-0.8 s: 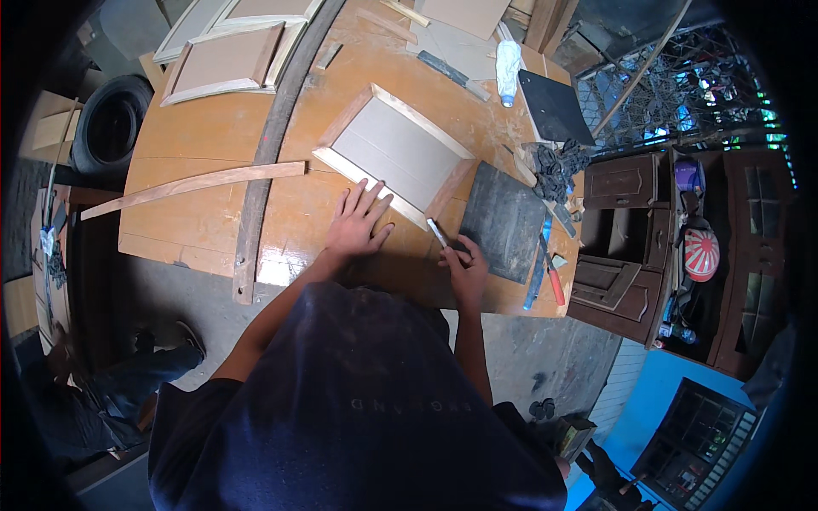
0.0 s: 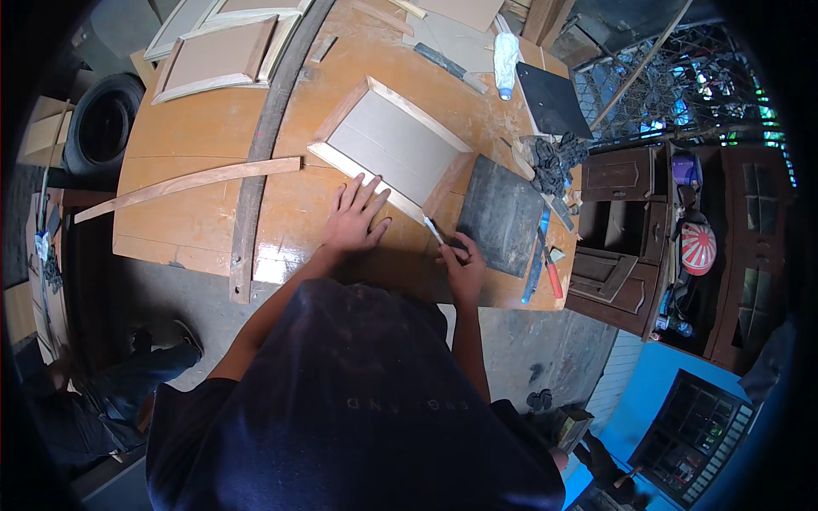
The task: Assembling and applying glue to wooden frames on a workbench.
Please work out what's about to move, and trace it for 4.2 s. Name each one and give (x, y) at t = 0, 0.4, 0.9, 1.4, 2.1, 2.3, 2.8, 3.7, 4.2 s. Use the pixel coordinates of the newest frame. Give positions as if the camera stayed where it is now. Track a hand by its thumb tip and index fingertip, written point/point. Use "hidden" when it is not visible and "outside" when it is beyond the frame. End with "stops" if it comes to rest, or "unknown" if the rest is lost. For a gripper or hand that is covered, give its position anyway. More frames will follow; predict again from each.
small glue applicator stick with a white tip: (436, 233) (435, 234) (436, 231) (437, 228) (436, 223) (441, 215) (512, 131) hidden hidden
right hand: (443, 247)/(454, 233) (443, 248)/(454, 235) (443, 246)/(456, 232) (444, 242)/(456, 229) (442, 239)/(455, 225) (448, 232)/(459, 220) (514, 142)/(523, 142) (447, 189)/(455, 170) (422, 244)/(422, 208)

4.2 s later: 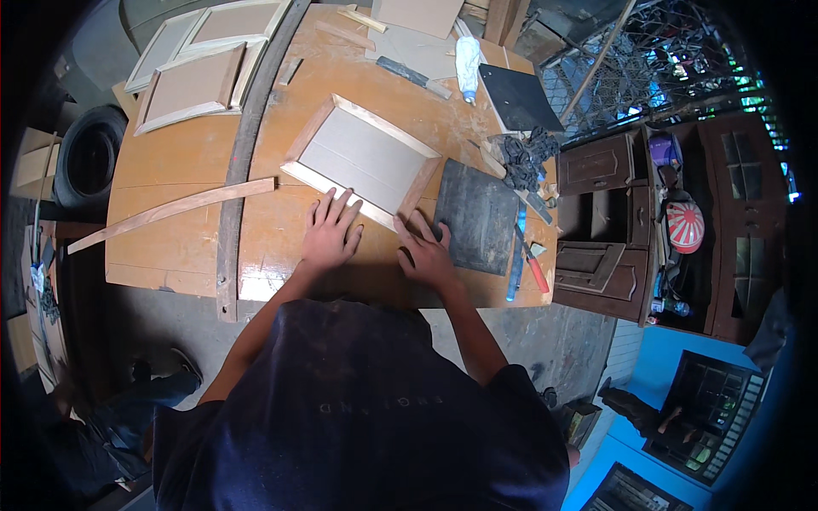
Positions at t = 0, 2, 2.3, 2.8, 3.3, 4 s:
right hand: (400, 252)/(397, 216) (402, 253)/(399, 231) (407, 238)/(408, 215) (404, 239)/(405, 215) (387, 232)/(393, 206) (383, 243)/(395, 209)

